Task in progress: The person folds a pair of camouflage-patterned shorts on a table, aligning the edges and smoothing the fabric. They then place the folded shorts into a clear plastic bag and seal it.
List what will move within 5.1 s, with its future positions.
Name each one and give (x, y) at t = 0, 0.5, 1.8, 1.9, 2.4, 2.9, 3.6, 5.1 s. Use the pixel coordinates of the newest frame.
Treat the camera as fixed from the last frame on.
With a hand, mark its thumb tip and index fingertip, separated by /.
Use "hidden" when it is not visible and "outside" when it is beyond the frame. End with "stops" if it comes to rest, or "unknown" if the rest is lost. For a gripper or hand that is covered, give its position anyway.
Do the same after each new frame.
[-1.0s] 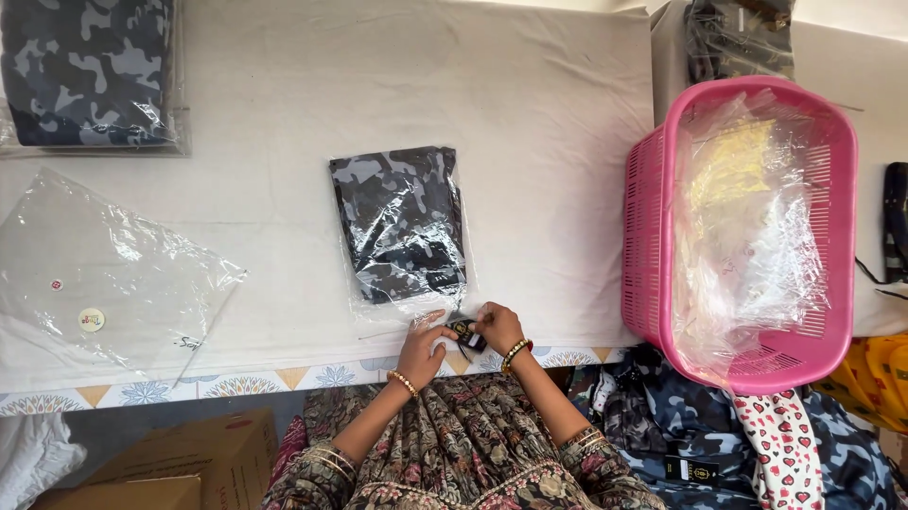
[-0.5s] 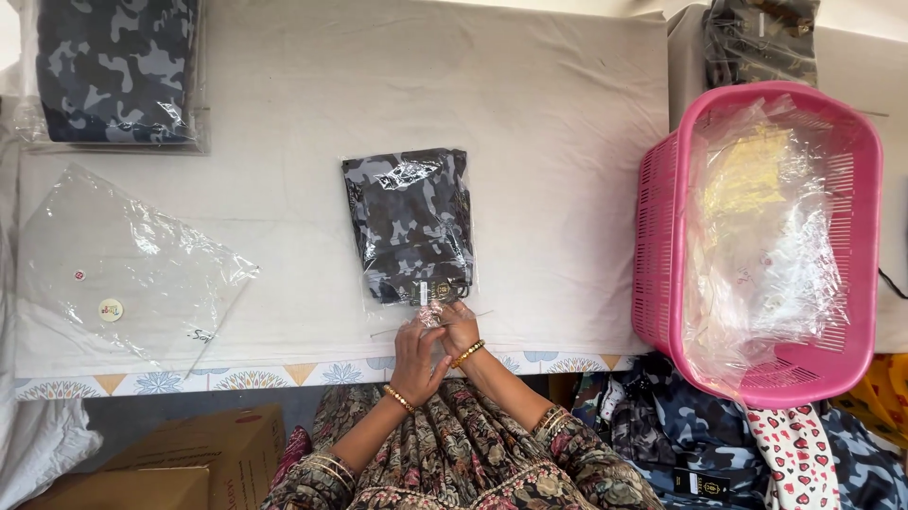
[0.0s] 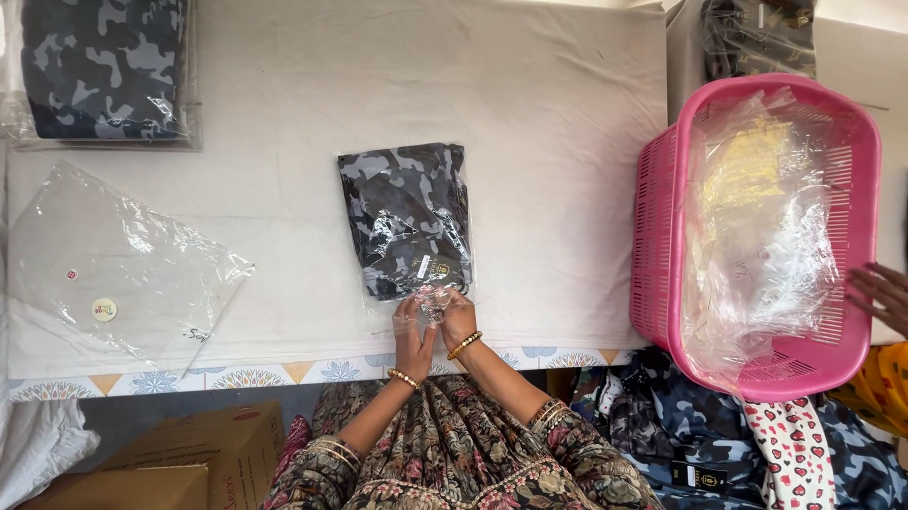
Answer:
camouflage shorts in clear plastic bag: (407, 227) (409, 225) (412, 227) (413, 227) (414, 221) (417, 220) (417, 224) (124, 31)
black clothing tag: (438, 269) (440, 256) (442, 245) (442, 245) (443, 243) (446, 238) hidden (155, 80)
left hand: (435, 322)/(420, 296) (448, 301)/(438, 264) (349, 312)/(344, 299) (357, 300)/(350, 291) (367, 290)/(372, 292) (373, 285)/(365, 296) (393, 275)/(358, 263) (59, 98)/outside
right hand: (438, 292)/(432, 286) (438, 313)/(442, 284) (490, 284)/(490, 283) (482, 280)/(483, 280) (480, 272)/(478, 279) (484, 263)/(496, 271) (467, 258)/(483, 248) (181, 98)/(188, 78)

